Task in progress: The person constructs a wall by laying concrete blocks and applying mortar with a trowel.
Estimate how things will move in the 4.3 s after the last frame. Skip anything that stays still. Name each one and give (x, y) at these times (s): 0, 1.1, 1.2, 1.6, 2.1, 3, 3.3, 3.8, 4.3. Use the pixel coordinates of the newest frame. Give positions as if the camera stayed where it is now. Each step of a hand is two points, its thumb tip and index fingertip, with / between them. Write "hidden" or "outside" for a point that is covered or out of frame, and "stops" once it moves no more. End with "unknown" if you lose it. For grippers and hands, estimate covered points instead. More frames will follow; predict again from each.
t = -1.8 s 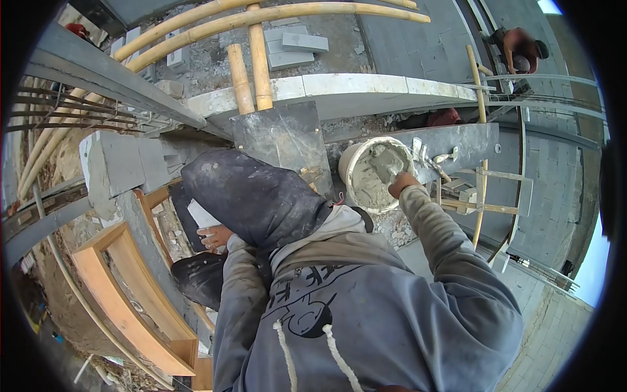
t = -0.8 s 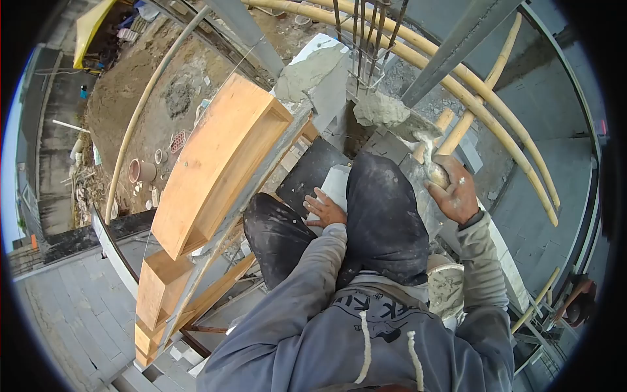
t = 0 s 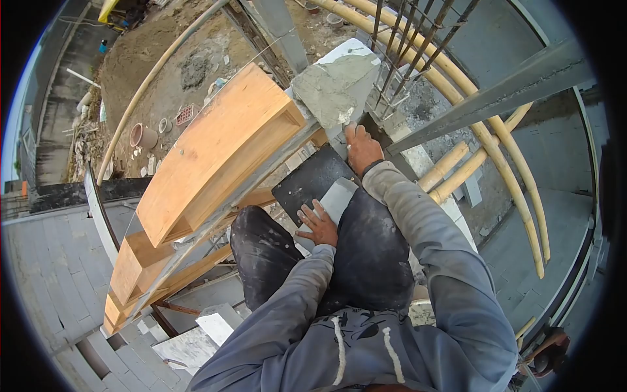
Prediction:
mortar-covered trowel: (343, 110) (371, 85) (363, 83) (343, 94) (336, 109) (331, 104) (379, 77) (400, 135) (370, 89)
left hand: (325, 216)/(314, 200) (333, 225)/(311, 200) (335, 225)/(311, 201) (329, 222)/(312, 201) (324, 218)/(310, 200) (336, 228)/(311, 201) (337, 229)/(311, 200) unknown
right hand: (353, 143)/(352, 128) (377, 123)/(383, 115) (376, 115)/(383, 109) (371, 119)/(373, 111) (364, 141)/(364, 137) (356, 133)/(360, 124) (392, 112)/(396, 103) (415, 168)/(420, 161) (388, 126)/(395, 121)

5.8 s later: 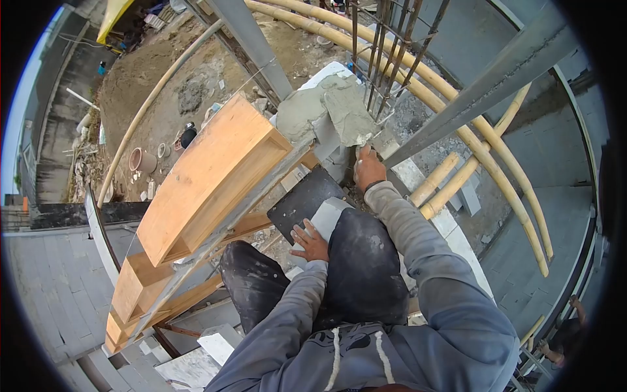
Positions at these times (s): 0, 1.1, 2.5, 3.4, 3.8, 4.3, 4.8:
mortar-covered trowel: (354, 124) (348, 84) (430, 355) (411, 358) (410, 237) (311, 146) (300, 141)
right hand: (359, 164)/(365, 152) (354, 101)/(373, 100) (426, 369)/(434, 371) (410, 374)/(417, 367) (428, 280)/(435, 265) (349, 166)/(349, 148) (352, 155)/(346, 136)

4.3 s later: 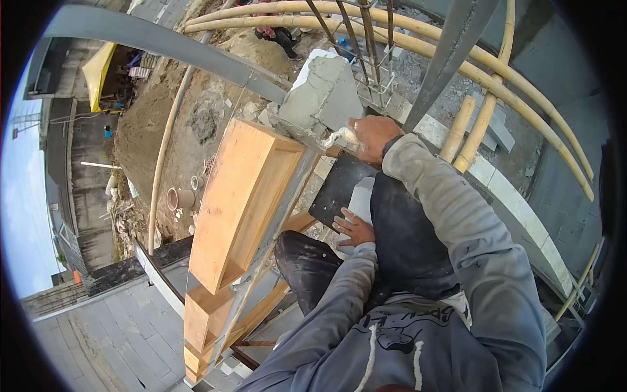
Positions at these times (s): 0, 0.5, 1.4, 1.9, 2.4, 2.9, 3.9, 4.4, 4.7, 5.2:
mortar-covered trowel: (319, 140) (305, 141) (314, 129) (311, 126) (340, 140) (350, 176) (492, 302) (494, 312) hidden hidden
white concrete block: (361, 202) (361, 202) (361, 202) (361, 202) (361, 202) (361, 202) (362, 204) (365, 202) (371, 204) (365, 186)
left hand: (355, 218)/(340, 209) (358, 219)/(342, 210) (357, 220)/(341, 209) (360, 223)/(342, 210) (361, 221)/(342, 210) (360, 221)/(340, 209) (366, 221)/(329, 208) (360, 211)/(344, 193) (363, 214)/(341, 194) (352, 230)/(290, 174)
right hand: (362, 148)/(357, 129) (359, 138)/(347, 121) (358, 121)/(344, 106) (361, 122)/(350, 102) (392, 141)/(383, 122) (399, 177)/(395, 161) (497, 319)/(502, 313) (483, 327)/(493, 321) (503, 231)/(514, 220) (403, 199)/(404, 186)

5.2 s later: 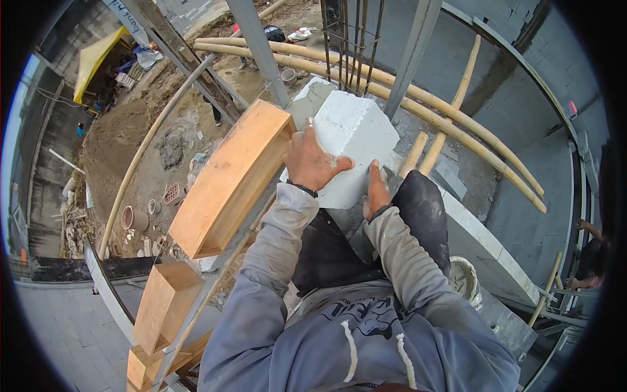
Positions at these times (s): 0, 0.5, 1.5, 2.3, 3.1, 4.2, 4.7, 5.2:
white concrete block: (353, 145) (345, 78) (318, 82) (312, 79) (304, 79) stops
left hand: (348, 162)/(309, 124) (348, 87)/(317, 53) (325, 81)/(299, 57) (318, 79)/(295, 59) (291, 93)/(245, 81) (299, 108)/(239, 92) (302, 100)/(255, 78) (299, 101)/(257, 78)
right hand: (377, 162)/(374, 168) (366, 92)/(352, 102) (333, 94)/(321, 110) (325, 88)/(315, 103) stops

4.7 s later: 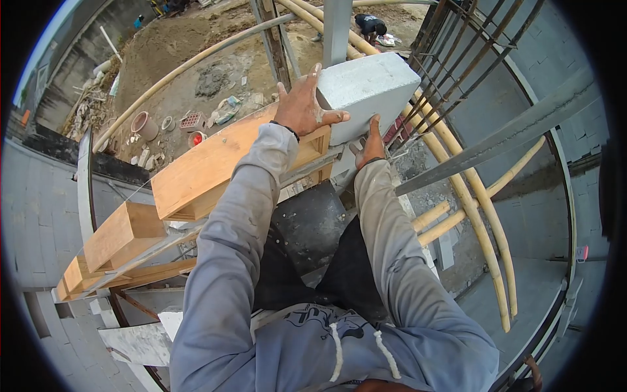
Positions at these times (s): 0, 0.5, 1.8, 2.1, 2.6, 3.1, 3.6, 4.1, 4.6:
left hand: (350, 122)/(313, 67) (347, 120)/(316, 69) (347, 120)/(316, 69) (347, 116)/(322, 70) (340, 118)/(320, 74) (338, 128)/(301, 86) (346, 124)/(300, 81) (343, 126)/(303, 79) (345, 124)/(303, 74)
right hand: (380, 115)/(370, 121) (379, 115)/(368, 123) (387, 48)/(371, 61) (427, 138)/(412, 139) (348, 314)/(350, 316) (345, 304)/(349, 307) (354, 297)/(358, 300) (395, 292)/(396, 294) (409, 276)/(408, 278)

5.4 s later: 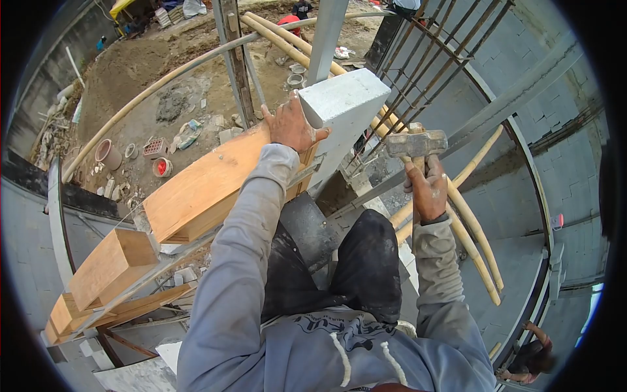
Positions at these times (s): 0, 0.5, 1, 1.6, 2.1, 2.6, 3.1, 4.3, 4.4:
small sledge hammer: (417, 149) (365, 72) (361, 71) (359, 73) (356, 71) (352, 74) (352, 75) (359, 72) (364, 66)
left hand: (331, 133)/(291, 94) (330, 135)/(290, 93) (327, 133)/(290, 93) (328, 134)/(290, 95) (328, 134)/(290, 95) (329, 134)/(290, 94) (315, 132)/(269, 97) (335, 131)/(297, 87) (334, 131)/(296, 88)
right hand: (410, 167)/(412, 158) (369, 88)/(378, 81) (365, 87)/(373, 79) (364, 90)/(371, 76) (363, 89)/(370, 77) (361, 90)/(368, 75) (360, 90)/(365, 80) (367, 90)/(373, 77) (368, 83)/(374, 72)

